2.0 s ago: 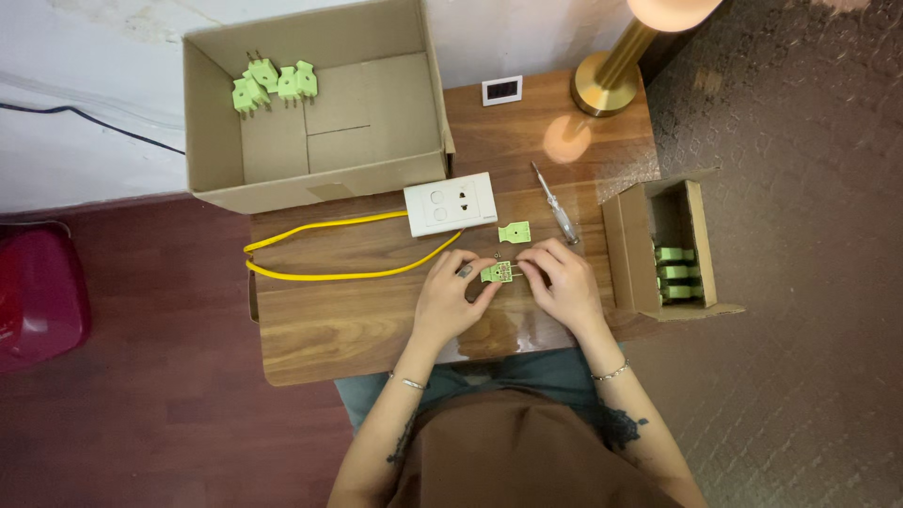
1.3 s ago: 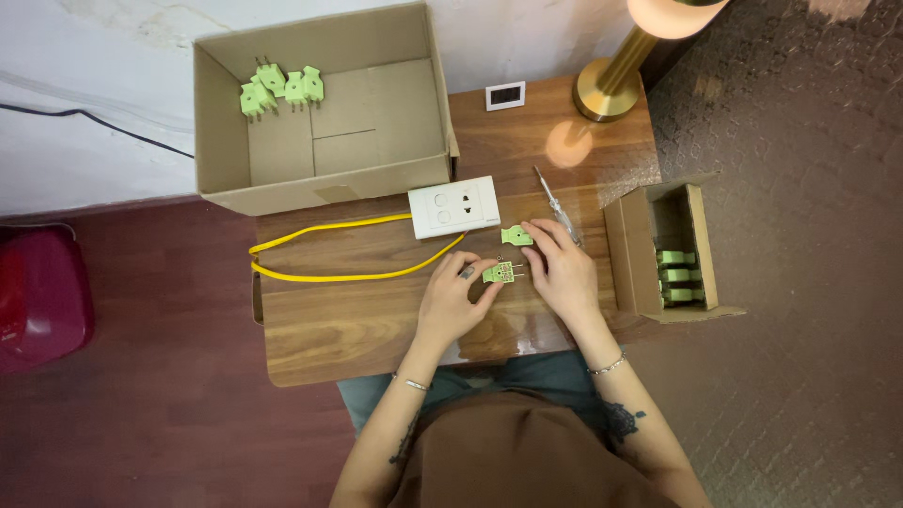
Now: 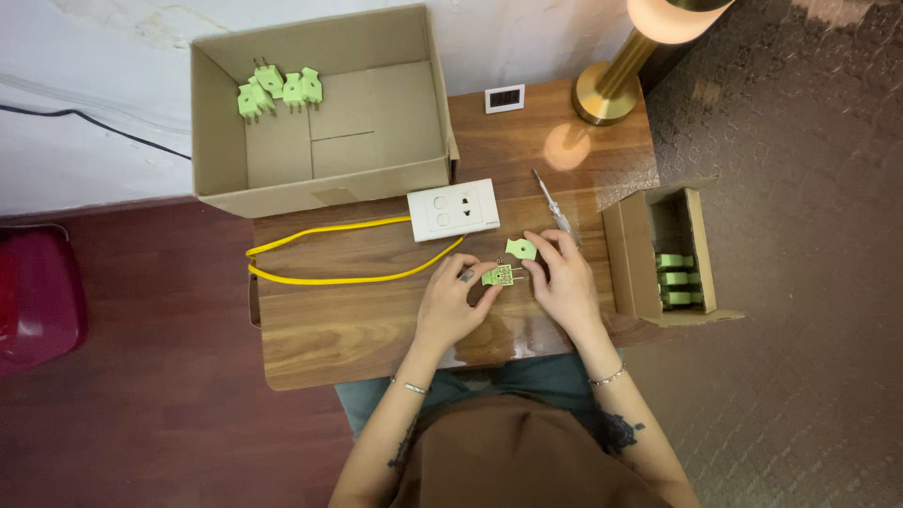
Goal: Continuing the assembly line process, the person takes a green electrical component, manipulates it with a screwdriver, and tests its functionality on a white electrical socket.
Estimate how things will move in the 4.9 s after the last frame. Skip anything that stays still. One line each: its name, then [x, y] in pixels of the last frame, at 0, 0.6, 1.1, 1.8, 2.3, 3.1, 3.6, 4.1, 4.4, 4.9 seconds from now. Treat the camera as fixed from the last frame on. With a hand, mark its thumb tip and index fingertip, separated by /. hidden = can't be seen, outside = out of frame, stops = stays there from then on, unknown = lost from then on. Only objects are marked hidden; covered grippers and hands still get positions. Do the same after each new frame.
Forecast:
green plug cover: [521, 248] [516, 249] [502, 271] stops
left hand: [497, 286]/[494, 267] [496, 288]/[494, 264] [495, 290]/[489, 257] [495, 293]/[491, 265] [497, 288]/[492, 270] [492, 288]/[494, 274] [502, 289]/[496, 267] [477, 272]/[481, 263] [478, 270]/[480, 267] [486, 274]/[487, 269]
right hand: [524, 262]/[525, 238] [520, 263]/[522, 238] [506, 283]/[507, 260] [504, 287]/[503, 266] [506, 288]/[504, 270] [512, 288]/[511, 278] [510, 287]/[511, 282] [508, 287]/[511, 281] [508, 287]/[511, 280] [508, 286]/[508, 264]

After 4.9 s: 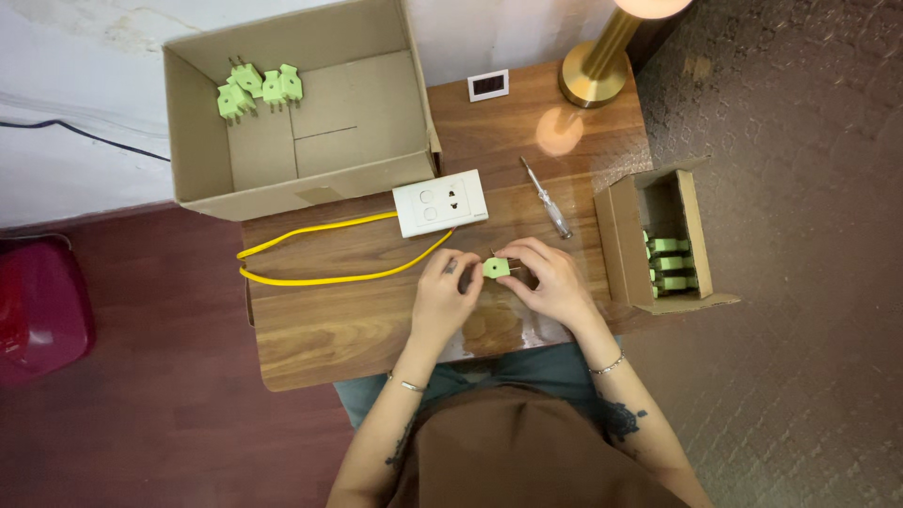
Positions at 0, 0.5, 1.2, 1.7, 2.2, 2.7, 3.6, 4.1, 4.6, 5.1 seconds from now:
green plug body: [495, 268] [498, 268] [496, 269] [499, 269] [476, 245] [474, 244] [477, 248] [475, 243] stops
clear-handled screwdriver: [546, 200] [546, 200] [546, 200] [546, 200] [546, 200] [546, 200] [546, 200] [541, 195] [534, 213] [526, 274]
left hand: [476, 267]/[477, 262] [490, 274]/[490, 266] [491, 282]/[493, 266] [482, 282]/[494, 269] [477, 257]/[473, 242] stops
right hand: [499, 278]/[498, 256] [501, 278]/[499, 257] [499, 279]/[498, 257] [498, 284]/[497, 254] [504, 261]/[500, 246] [498, 254]/[496, 250] [482, 251]/[489, 250] [538, 219]/[550, 204] [539, 229]/[549, 222] [532, 284]/[532, 276]

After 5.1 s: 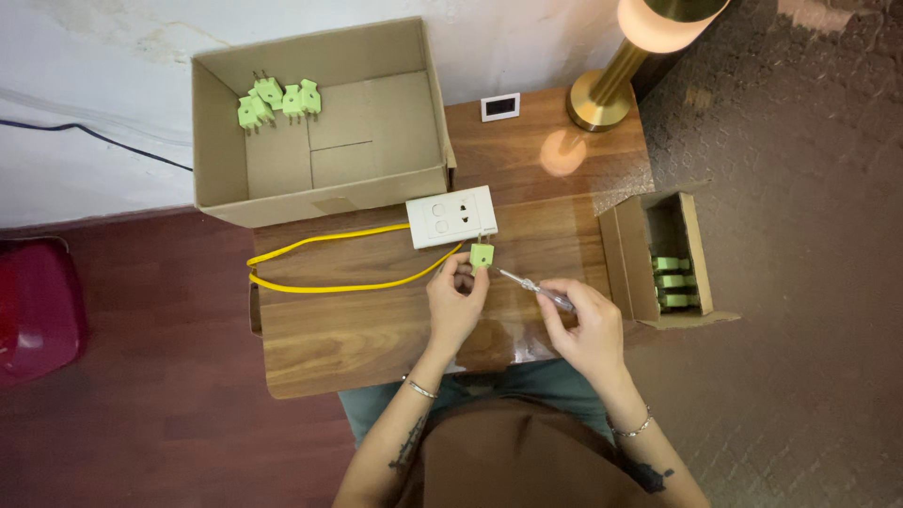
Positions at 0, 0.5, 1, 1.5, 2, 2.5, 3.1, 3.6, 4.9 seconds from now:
right hand: [541, 298]/[542, 290] [536, 299]/[537, 294] [534, 299]/[540, 292] [534, 295]/[532, 274] [530, 295]/[530, 272] [530, 289]/[535, 275] [521, 292]/[532, 285] [529, 292]/[534, 288] [530, 291]/[530, 287]

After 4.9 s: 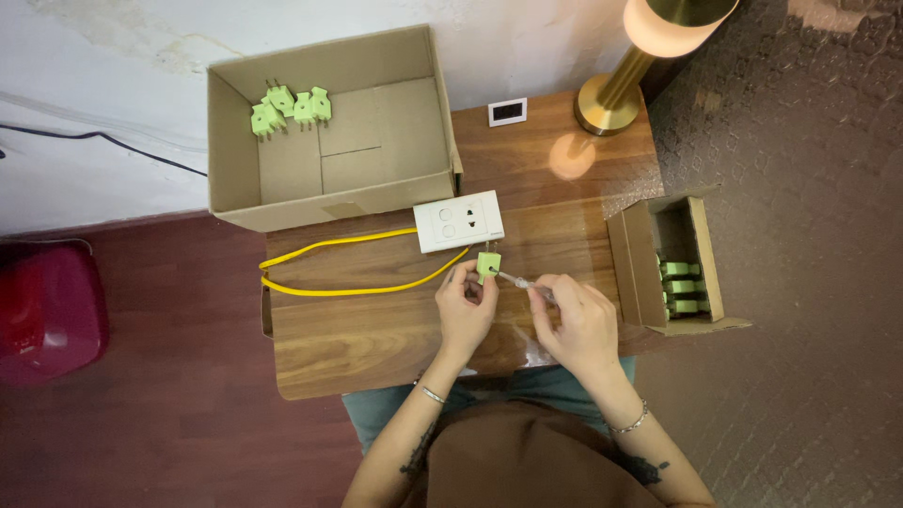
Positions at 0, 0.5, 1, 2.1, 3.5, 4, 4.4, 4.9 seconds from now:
clear-handled screwdriver: [526, 285] [528, 286] [528, 287] [521, 288] [523, 284] [526, 283] [534, 283] [551, 240]
right hand: [536, 295]/[536, 291] [541, 301]/[538, 292] [540, 304]/[537, 299] [525, 293]/[533, 297] [519, 288]/[542, 293] [520, 285]/[543, 292] [536, 283]/[548, 288] [553, 253]/[565, 250]

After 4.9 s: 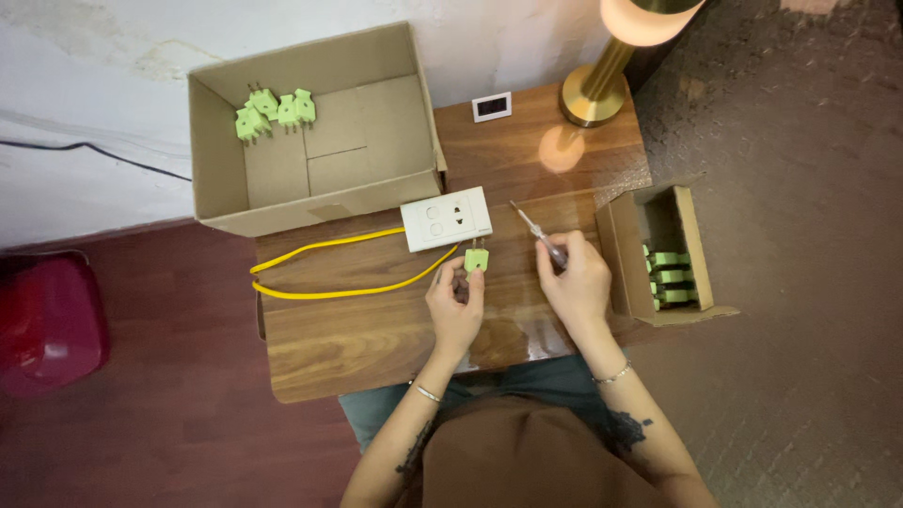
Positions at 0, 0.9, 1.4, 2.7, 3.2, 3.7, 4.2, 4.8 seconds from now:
green plug body: [476, 260] [661, 243] hidden hidden [663, 241] stops
green two-pin plug: [305, 107] [305, 107] [305, 107] [305, 107] [305, 107] [301, 96] [321, 86] [470, 223]
left hand: [475, 272]/[470, 263] [658, 254]/[665, 232] [649, 241]/[660, 238] [652, 243]/[654, 244] [533, 143]/[514, 152] [300, 106]/[290, 103] [325, 106]/[308, 91] [463, 242]/[452, 230]
right hand: [542, 247]/[553, 245] [542, 244]/[552, 239] [563, 235]/[568, 227] [552, 238]/[555, 233] [556, 232]/[558, 223] [556, 233]/[557, 224] stops

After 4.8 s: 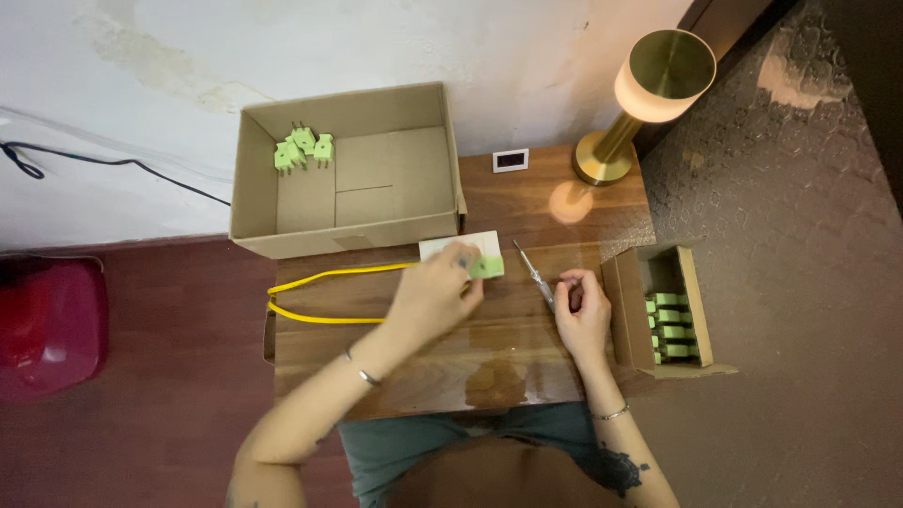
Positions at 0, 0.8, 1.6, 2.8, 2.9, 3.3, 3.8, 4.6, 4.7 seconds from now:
clear-handled screwdriver: [536, 277] [536, 277] [536, 276] [521, 292] [522, 292] [519, 295] [516, 293] [511, 300] [509, 307]
green two-pin plug: [487, 265] [500, 309] [498, 304] [497, 307] stops
left hand: [479, 282]/[469, 270] [505, 327]/[502, 301] [502, 318]/[491, 298] stops
right hand: [563, 286]/[565, 279] [561, 286]/[562, 280] [540, 298]/[554, 291] [507, 287]/[524, 289] [505, 287]/[523, 288] [501, 290]/[519, 293] [498, 292]/[514, 290] [501, 301]/[498, 304] [507, 307]/[497, 310]

